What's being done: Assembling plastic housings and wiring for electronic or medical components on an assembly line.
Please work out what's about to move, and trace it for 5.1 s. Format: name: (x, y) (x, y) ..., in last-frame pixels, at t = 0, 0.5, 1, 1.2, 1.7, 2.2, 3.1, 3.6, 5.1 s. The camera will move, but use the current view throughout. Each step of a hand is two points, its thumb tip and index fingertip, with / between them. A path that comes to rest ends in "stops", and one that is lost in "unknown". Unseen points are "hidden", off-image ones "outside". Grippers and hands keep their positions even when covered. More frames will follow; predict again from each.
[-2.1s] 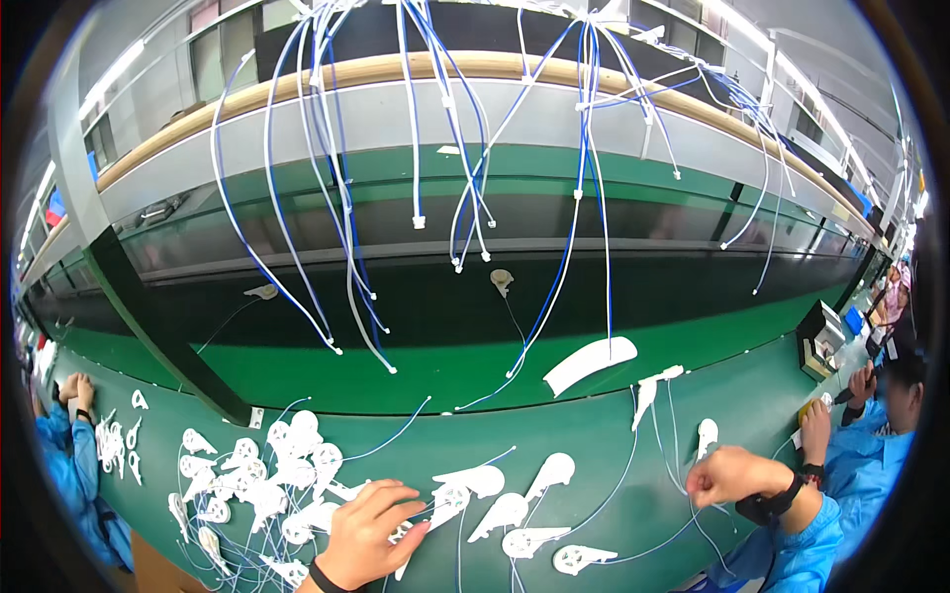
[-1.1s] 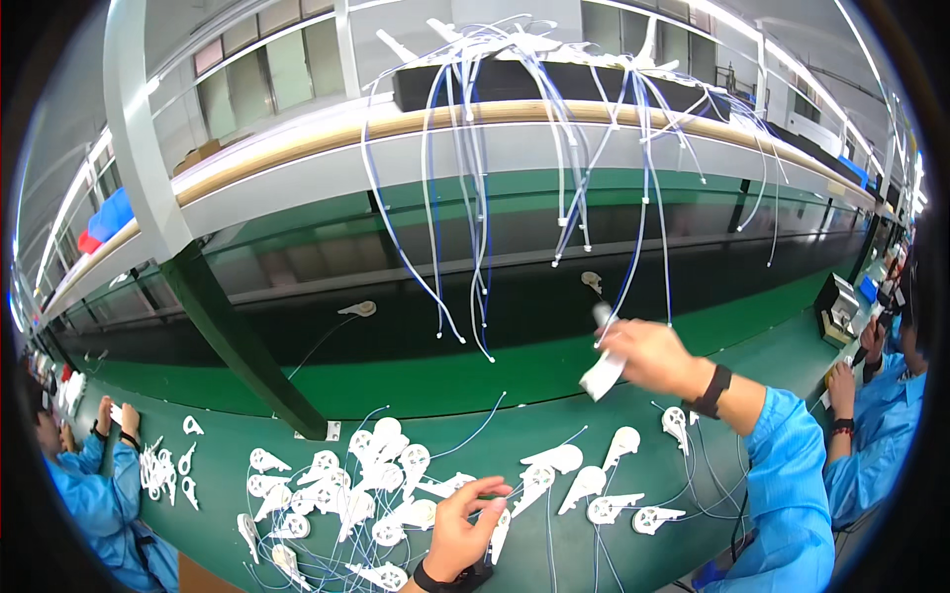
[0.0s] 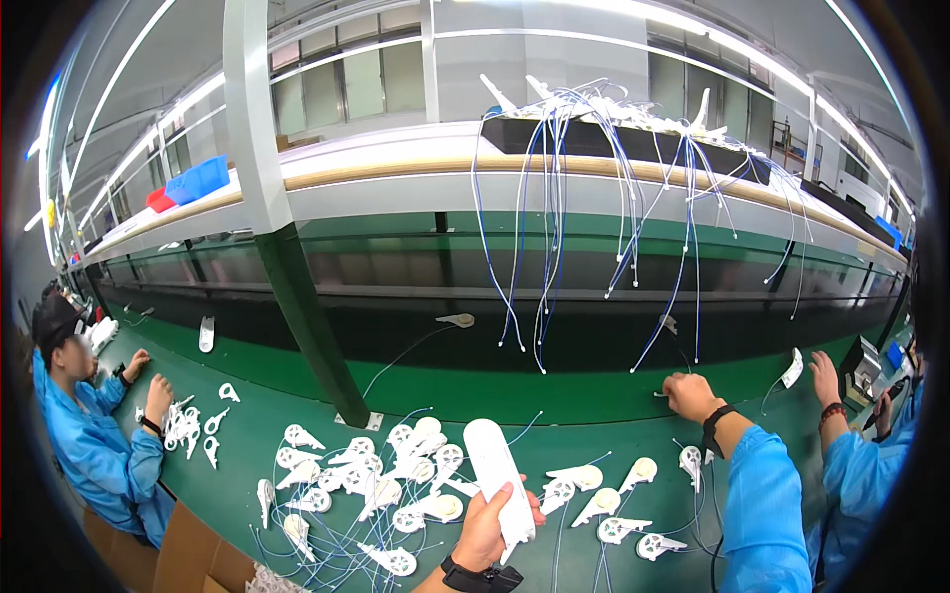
curved white plastic housing: (499, 477) (499, 478) (498, 479) (503, 476) (519, 477) (554, 489) (561, 501) (578, 504) (601, 514)
white round part with wire: (668, 322) (647, 410) (590, 456) (594, 453) (594, 450) (608, 482) (583, 489) (587, 491) (571, 519)
right hand: (672, 397)/(669, 393) (681, 417)/(690, 410) (624, 505)/(617, 494) (612, 465)/(599, 451) (605, 464)/(605, 448) (613, 491)/(607, 471) (587, 501)/(590, 473) (581, 503)/(579, 480) (559, 535)/(562, 522)

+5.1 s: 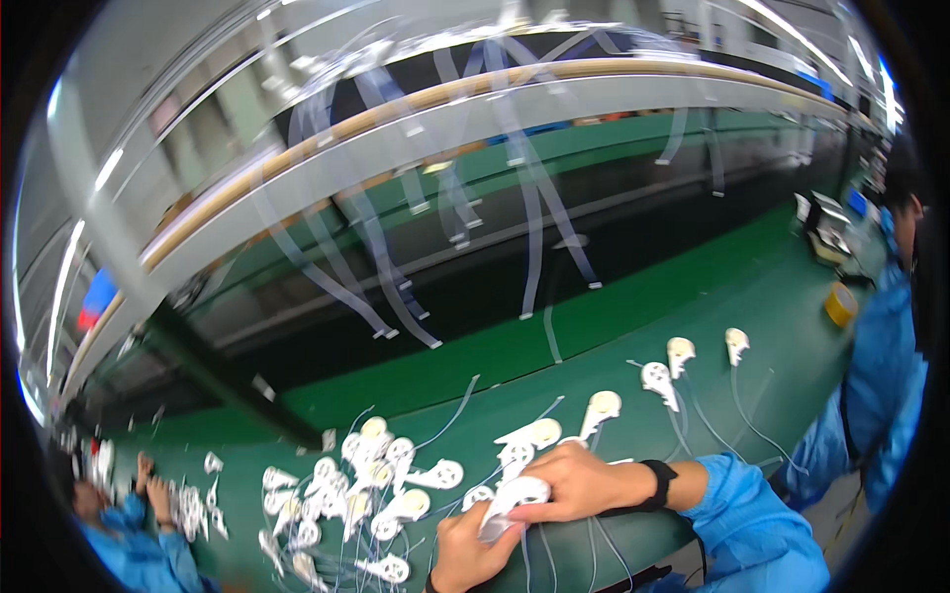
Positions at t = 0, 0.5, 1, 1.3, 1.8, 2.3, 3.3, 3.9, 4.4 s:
curved white plastic housing: (512, 506) (533, 499) (652, 330) (554, 326) (689, 283) stops
white round part with wire: (522, 494) (496, 491) hidden hidden hidden hidden hidden hidden hidden
white round part with wire: (573, 242) (573, 242) (573, 242) (573, 242) (573, 242) (573, 242) (694, 305) (551, 466) (568, 452)
left hand: (521, 528)/(505, 509) (504, 523)/(486, 494) (484, 488)/(450, 460) (488, 491)/(458, 465) (491, 490)/(471, 470) (498, 490)/(478, 473) (501, 492)/(483, 475) (505, 488)/(486, 473) unknown
right hand: (513, 515)/(517, 497) (497, 497)/(513, 490) (584, 330)/(581, 361) (580, 333)/(574, 323) (637, 319)/(646, 310) (655, 312)/(660, 304) (700, 173)/(691, 176) (684, 364)/(679, 360) (623, 428)/(612, 416)

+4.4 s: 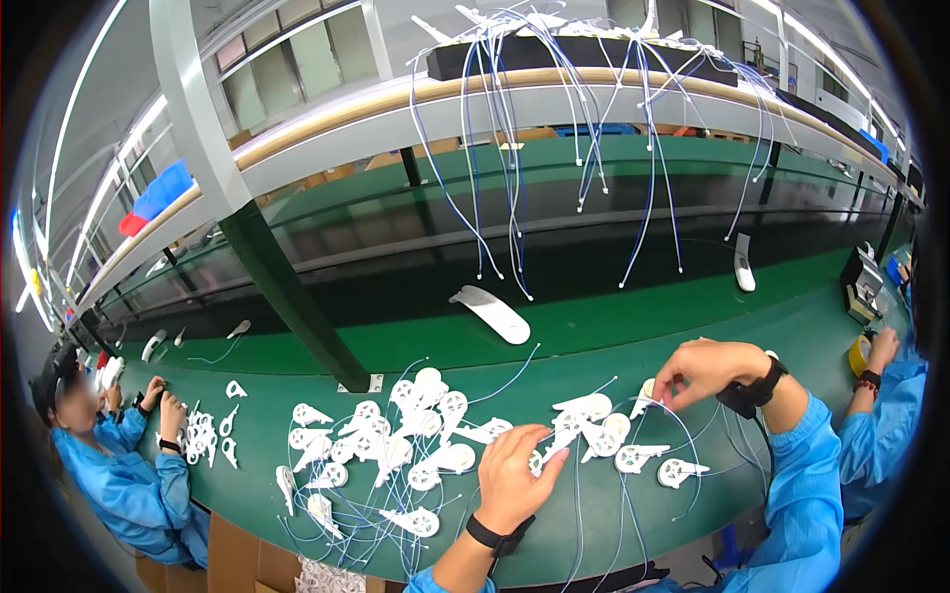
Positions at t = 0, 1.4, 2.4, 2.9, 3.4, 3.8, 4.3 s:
curved white plastic housing: (493, 314) (533, 445) (490, 431) (484, 429) (476, 427) (466, 426) (527, 428)
white round part with wire: (612, 430) (610, 435) (604, 439) (597, 432) (606, 416) (699, 386) (646, 434)
right hand: (671, 411)/(661, 400) (623, 421)/(585, 393) (604, 454)/(619, 423) (617, 438)/(612, 423) (622, 425)/(620, 409) (711, 396)/(722, 367) (663, 428)/(653, 398)

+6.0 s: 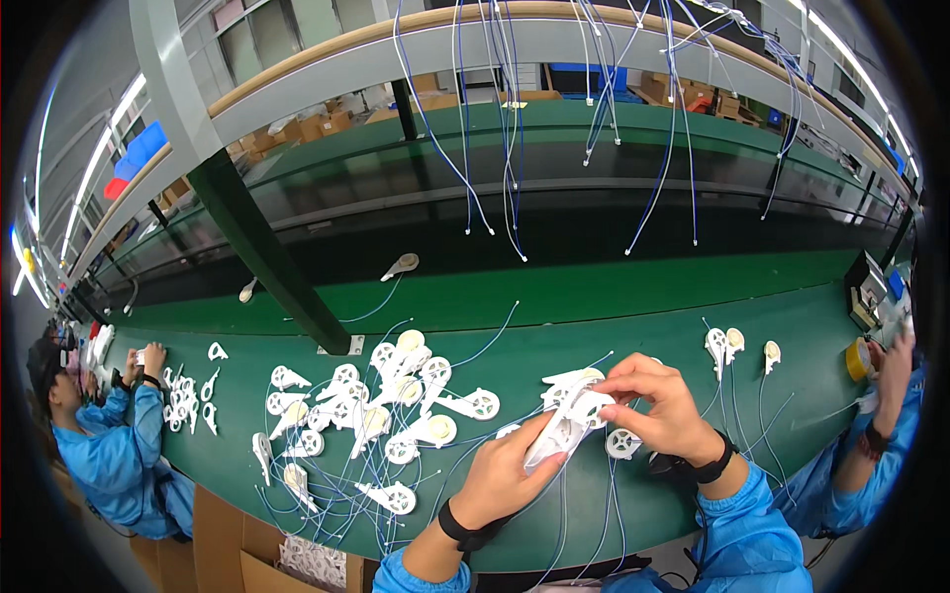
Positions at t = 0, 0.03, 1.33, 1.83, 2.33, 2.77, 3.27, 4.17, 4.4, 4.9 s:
curved white plastic housing: (561, 430) (561, 430) (582, 435) (575, 438) (580, 442) (568, 449) (561, 452) (699, 233) (696, 241) (724, 242)
white round part with wire: (586, 411) (586, 411) (596, 416) (596, 415) (595, 423) (591, 433) (589, 434) hidden hidden hidden
white round part with wire: (402, 265) (402, 265) (402, 265) (402, 265) (402, 265) (402, 265) (402, 265) (402, 265) (402, 265) (636, 248)
left hand: (563, 456)/(557, 411) (563, 456)/(557, 410) (568, 468)/(563, 429) (568, 469)/(563, 430) (570, 473)/(562, 438) (571, 472)/(561, 445) (574, 474)/(557, 450) (537, 427)/(513, 387) (534, 428)/(512, 393) (533, 430)/(519, 403)
right hand: (603, 414)/(595, 389) (603, 414)/(594, 388) (591, 426)/(588, 403) (590, 424)/(588, 404) (580, 433)/(581, 418) (574, 451)/(574, 426) (572, 451)/(572, 425) (743, 233)/(735, 252) (726, 247)/(721, 254) (618, 306)/(616, 298)

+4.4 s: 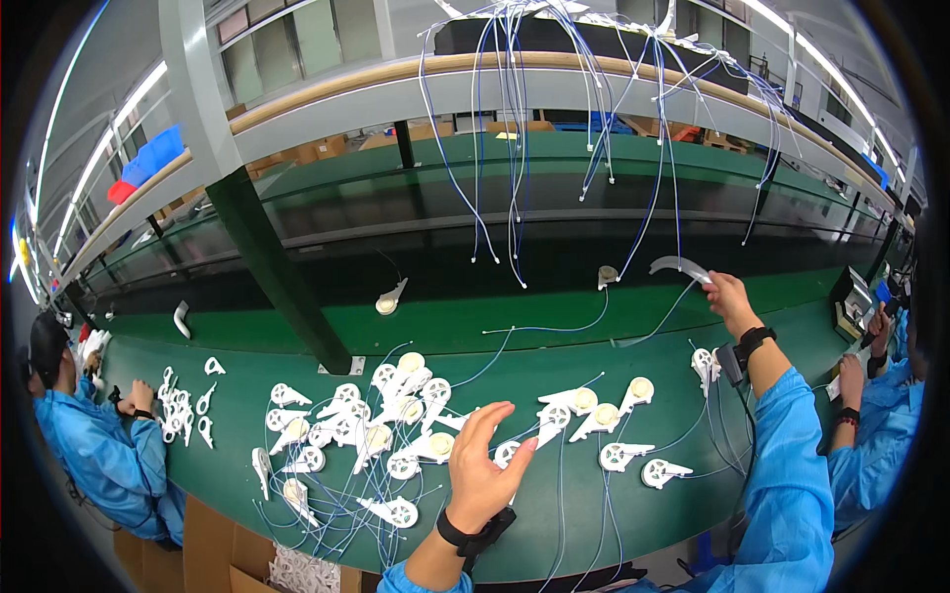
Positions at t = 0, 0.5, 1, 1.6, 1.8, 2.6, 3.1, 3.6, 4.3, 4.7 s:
curved white plastic housing: (681, 267) (810, 264) stops
white round part with wire: (607, 276) (626, 274) (642, 274) (568, 380) stops
white round part with wire: (389, 299) (389, 299) (389, 299) (389, 299) (389, 299) (506, 303) (514, 352) (748, 423) (540, 472) (540, 472)
left hand: (532, 442)/(512, 409) (531, 444)/(517, 419) (528, 437)/(515, 414) (470, 415)/(460, 400) (467, 414)/(458, 400) (478, 415)/(468, 400) (481, 412)/(466, 395) (480, 410)/(470, 394) (489, 423)/(473, 407) (485, 430)/(468, 410)
right hand: (711, 271)/(706, 278) (608, 330)/(606, 322) (597, 307)/(590, 303) (590, 511)/(569, 508) (567, 488)/(551, 482) (527, 309)/(513, 295) (538, 373)/(524, 328) (746, 456)/(710, 386) (587, 443)/(605, 425) (604, 421)/(613, 401)

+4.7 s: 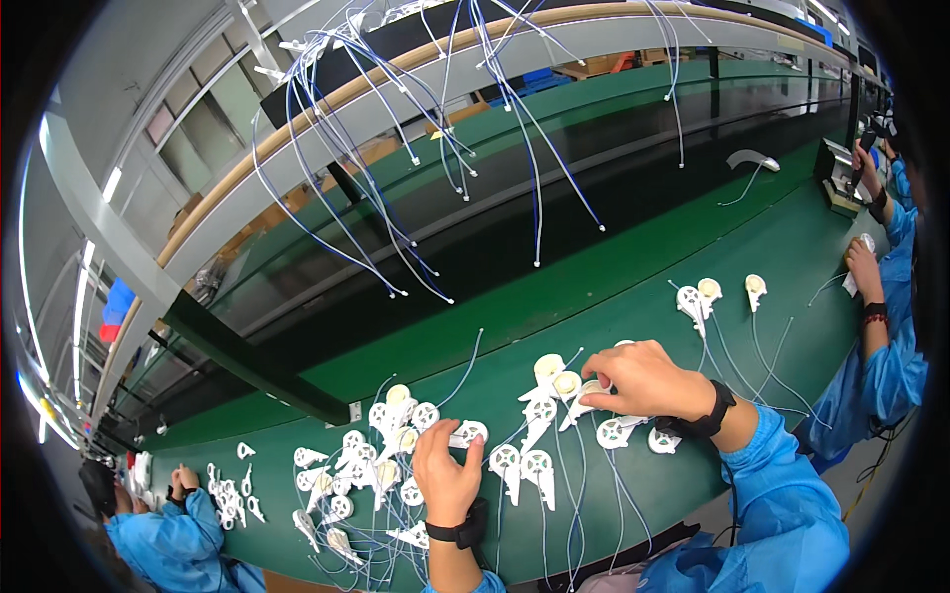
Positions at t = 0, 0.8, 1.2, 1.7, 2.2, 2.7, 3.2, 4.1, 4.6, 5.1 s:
curved white plastic housing: (194, 430) (194, 430) (194, 430) (194, 430) (194, 430) (194, 430) (299, 424) (355, 474) (473, 428) (545, 398)
left hand: (478, 440)/(457, 427) (489, 419)/(468, 405) (466, 414)/(454, 408) (486, 419)/(476, 410) (485, 415)/(476, 407) (487, 411)/(476, 403) (475, 406)/(469, 404) (444, 410)/(461, 400) (484, 435)/(498, 430) (478, 442)/(483, 413)
right hand: (588, 403)/(595, 378) (590, 418)/(573, 385) (596, 379)/(585, 359) (614, 319)/(610, 320) (612, 327)/(608, 323) (484, 376)/(482, 364) (436, 377)/(421, 355) (537, 454)/(506, 422) (557, 397)/(544, 372) (571, 356)/(557, 351)

